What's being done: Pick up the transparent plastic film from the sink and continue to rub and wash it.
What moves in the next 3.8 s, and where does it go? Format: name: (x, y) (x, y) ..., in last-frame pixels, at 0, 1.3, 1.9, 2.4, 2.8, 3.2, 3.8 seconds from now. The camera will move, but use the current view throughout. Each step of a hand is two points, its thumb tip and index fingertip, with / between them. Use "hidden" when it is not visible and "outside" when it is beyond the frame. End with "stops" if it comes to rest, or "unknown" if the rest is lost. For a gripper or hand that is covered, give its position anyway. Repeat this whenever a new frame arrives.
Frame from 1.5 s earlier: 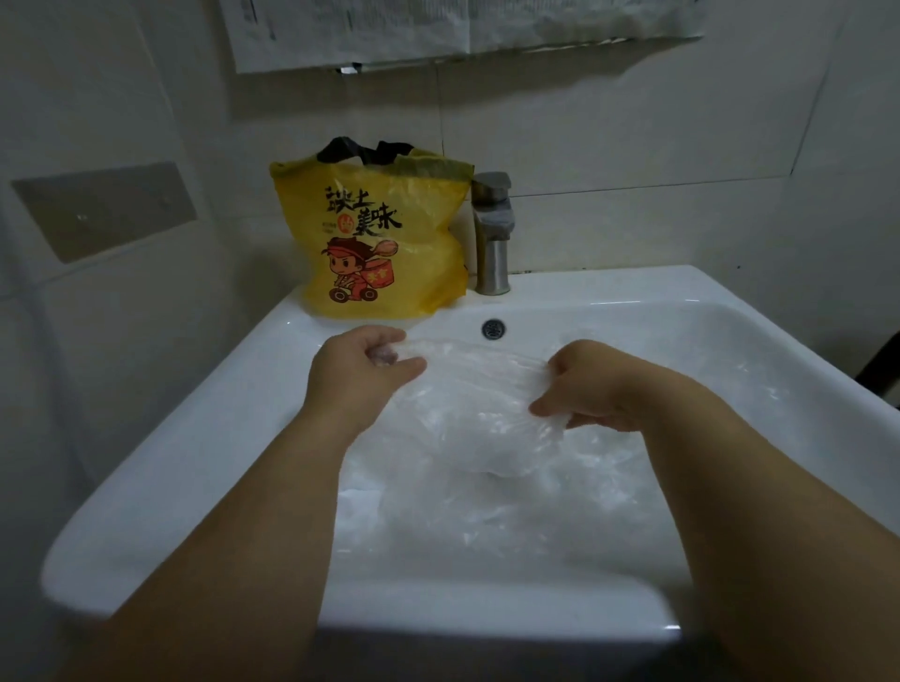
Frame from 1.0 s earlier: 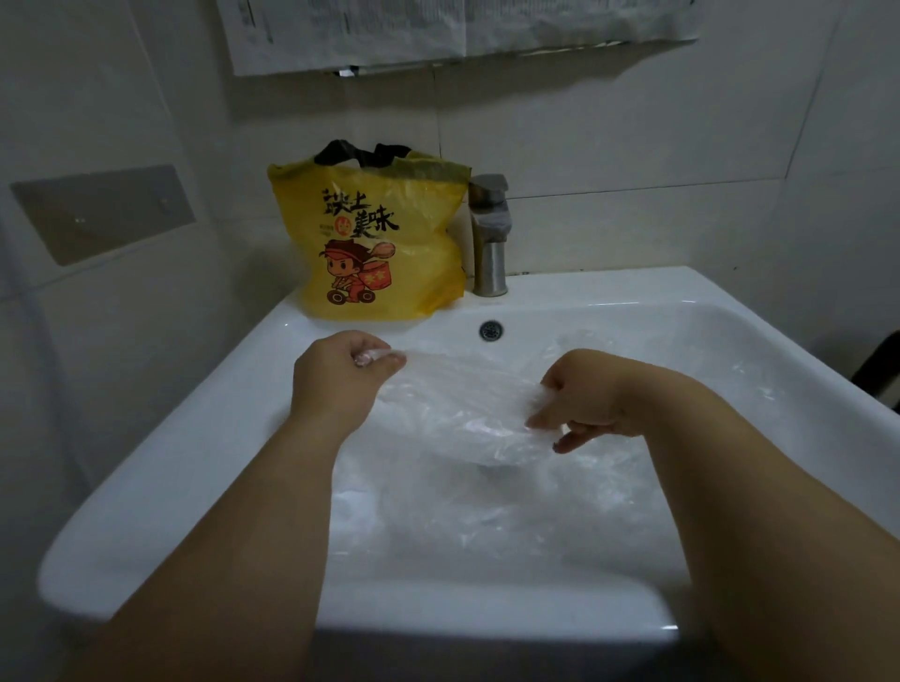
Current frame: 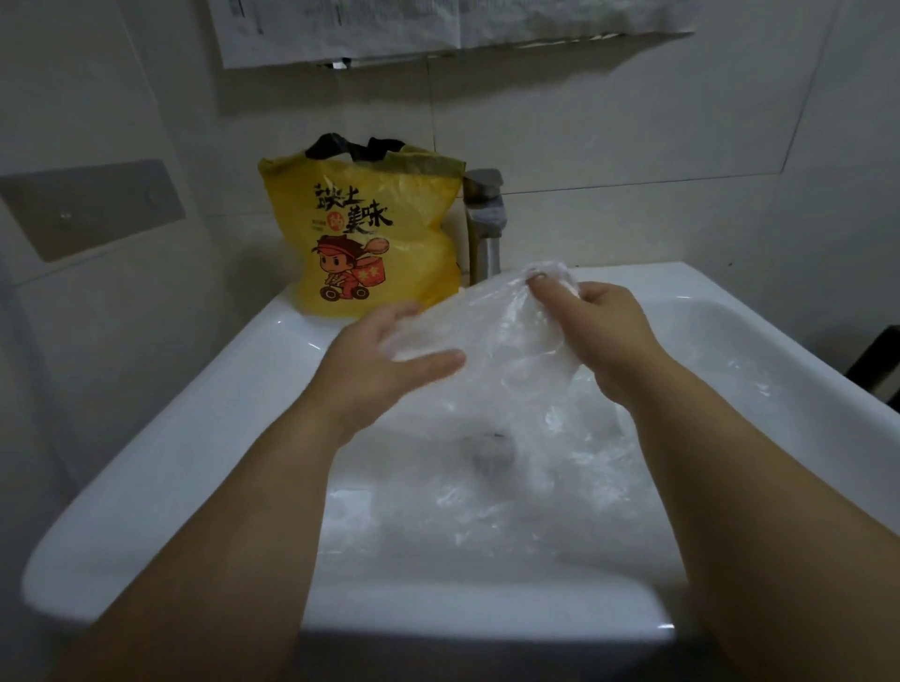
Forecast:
transparent plastic film: (489, 345) (489, 306) (447, 368) (414, 366) (420, 329) (456, 331) (447, 366)
left hand: (457, 346)/(430, 305) (474, 385)/(483, 377) (468, 354)/(468, 351) (426, 340)/(433, 332) (427, 341)/(437, 325) (441, 380)/(468, 327) (447, 325)/(454, 327)
right hand: (529, 269)/(530, 301) (434, 315)/(411, 341) (465, 312)/(449, 321) (473, 346)/(469, 247) (414, 339)/(422, 363) (448, 312)/(487, 301) (432, 336)/(477, 316)

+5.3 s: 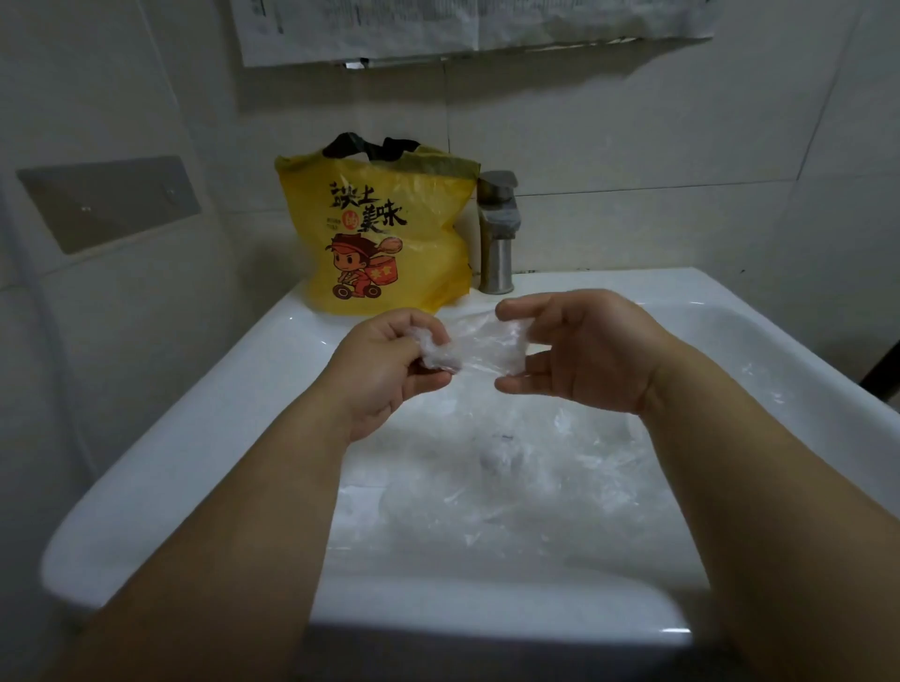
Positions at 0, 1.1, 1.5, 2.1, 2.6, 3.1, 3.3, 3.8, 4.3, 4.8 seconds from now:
transparent plastic film: (477, 345) (474, 350) (470, 333) (426, 302) (442, 333) (468, 335) (470, 337) (472, 322) (471, 343) (453, 315)
left hand: (432, 347)/(449, 341) (461, 356)/(458, 328) (449, 328)/(449, 323) (487, 290)/(502, 329) (438, 291)/(440, 314) (439, 329)/(452, 339) (434, 335)/(451, 333) (428, 336)/(455, 321) (448, 341)/(456, 329) (431, 296)/(422, 318)
right hand: (515, 329)/(485, 321) (494, 357)/(493, 314) (488, 324)/(501, 342) (460, 326)/(451, 362) (461, 340)/(459, 362) (496, 335)/(482, 343) (505, 343)/(480, 338) (509, 334)/(482, 322) (494, 348)/(488, 345) (487, 316)/(484, 345)

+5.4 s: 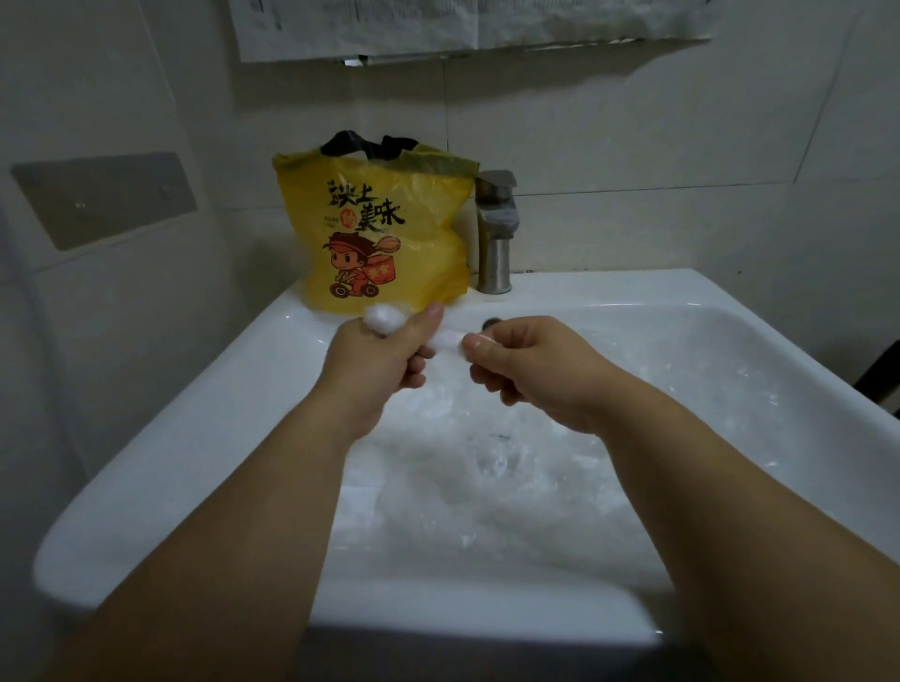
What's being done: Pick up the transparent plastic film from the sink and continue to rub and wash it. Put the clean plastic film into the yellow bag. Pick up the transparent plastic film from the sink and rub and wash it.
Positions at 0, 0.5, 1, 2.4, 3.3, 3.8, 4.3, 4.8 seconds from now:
transparent plastic film: (433, 335) (430, 252) (403, 118) hidden hidden hidden hidden hidden
transparent plastic film: hidden hidden hidden hidden hidden (485, 430) (463, 393) (465, 363)
left hand: (435, 302)/(435, 326) (385, 229)/(407, 244) (358, 98)/(363, 117) (367, 146)/(341, 112) (427, 432)/(413, 397) (449, 365)/(443, 358) (438, 297)/(417, 277) (470, 308)/(475, 304)
right hand: (460, 335)/(464, 369) (464, 251)/(469, 285) (446, 104)/(441, 108) (462, 142)/(445, 145) (456, 362)/(451, 353) (484, 353)/(465, 363) (517, 281)/(485, 301) (476, 325)/(488, 295)

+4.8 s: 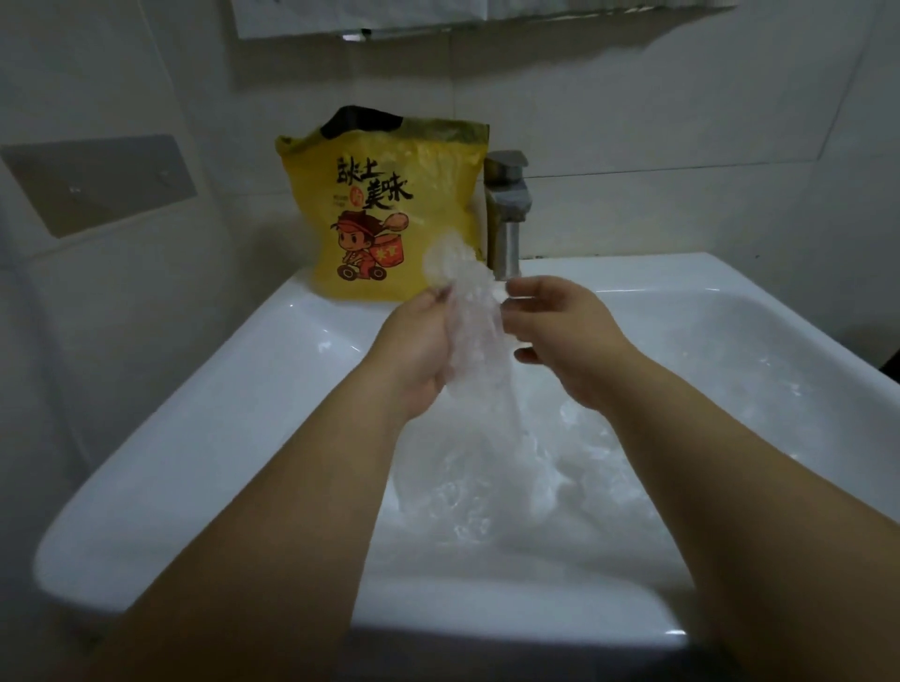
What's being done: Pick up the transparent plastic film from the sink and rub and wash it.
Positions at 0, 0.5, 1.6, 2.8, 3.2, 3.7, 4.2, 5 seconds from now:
transparent plastic film: (475, 352) (441, 337) (474, 323) (482, 339) (452, 338) (472, 325) (436, 318) (487, 321)
left hand: (481, 293)/(485, 290) (408, 285)/(428, 278) (413, 326)/(439, 305) (445, 297)/(449, 298) (415, 270)/(424, 280) (472, 325)/(478, 304) (408, 292)/(422, 280) (431, 357)/(454, 297)
right hand: (487, 311)/(500, 281) (491, 333)/(504, 323) (516, 321)/(530, 232) (536, 237)/(509, 286) (471, 317)/(485, 348) (490, 272)/(484, 299) (478, 329)/(486, 342) (504, 283)/(512, 304)

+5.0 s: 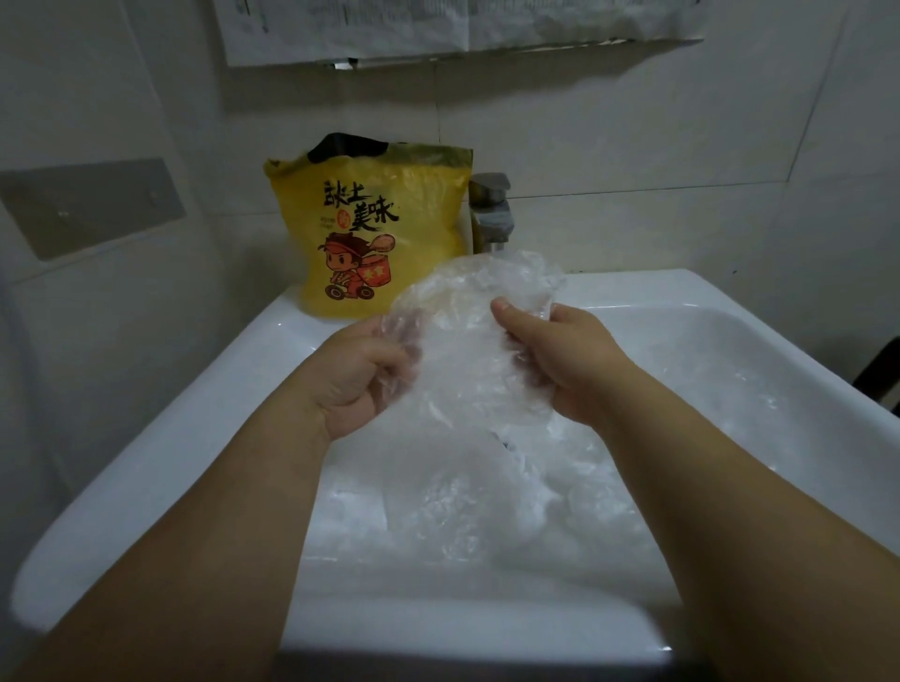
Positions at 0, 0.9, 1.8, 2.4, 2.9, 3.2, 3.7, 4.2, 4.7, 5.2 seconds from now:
transparent plastic film: (471, 340) (462, 354) (471, 330) (476, 348) (494, 316) (502, 282) (507, 342) (453, 363) (411, 356) (437, 331)
left hand: (416, 375)/(439, 317) (373, 296)/(372, 288) (387, 299)/(397, 295) (451, 341)/(417, 292) (446, 354)/(443, 354) (472, 363)/(470, 351) (467, 420)/(469, 412) (450, 346)/(457, 341) (418, 339)/(437, 341) (426, 359)/(455, 319)
right hand: (487, 303)/(495, 323) (532, 312)/(552, 277) (523, 289)/(517, 297) (506, 288)/(527, 319) (523, 293)/(523, 285) (505, 260)/(458, 305) (532, 263)/(504, 281) (477, 337)/(464, 335) (436, 404)/(411, 300) (438, 317)/(447, 362)

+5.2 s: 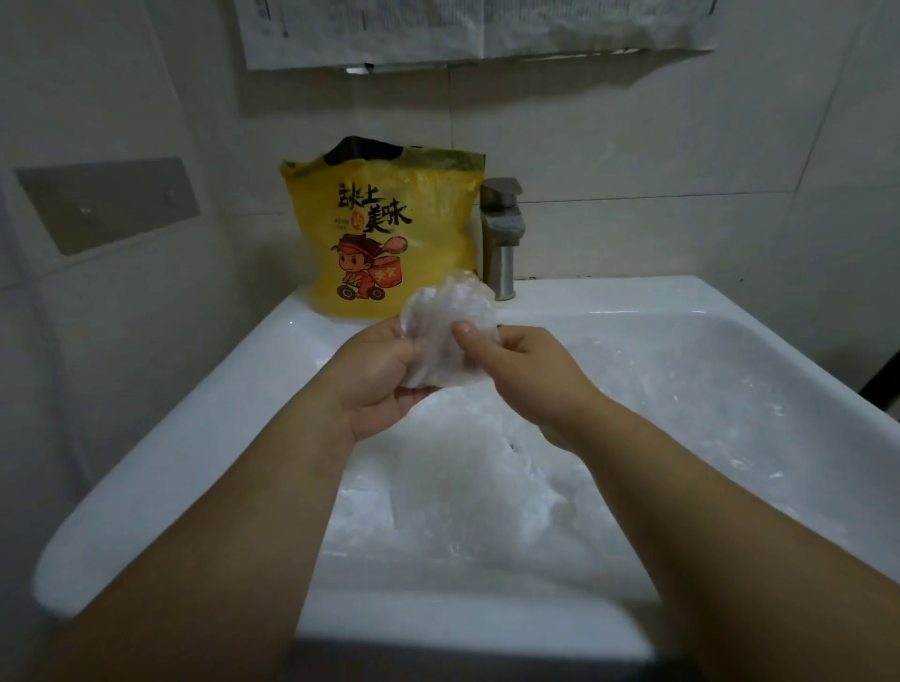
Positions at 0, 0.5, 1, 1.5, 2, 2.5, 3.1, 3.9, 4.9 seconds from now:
transparent plastic film: (449, 332) (458, 364) (467, 334) (463, 331) (481, 333) (471, 354) (472, 352) (466, 332) (456, 333)
left hand: (437, 359)/(466, 321) (483, 342)/(471, 335) (458, 290)/(465, 305) (432, 330)/(450, 319) (445, 340)/(468, 332) (435, 346)/(458, 347) (463, 365)/(465, 334) (437, 312)/(445, 324) (438, 305)/(438, 326)
right hand: (451, 318)/(458, 363) (452, 352)/(486, 367) (471, 329)/(463, 335) (477, 338)/(466, 324) (507, 342)/(480, 316) (484, 329)/(469, 344) (485, 370)/(484, 312) (491, 320)/(485, 338) (475, 336)/(464, 357)

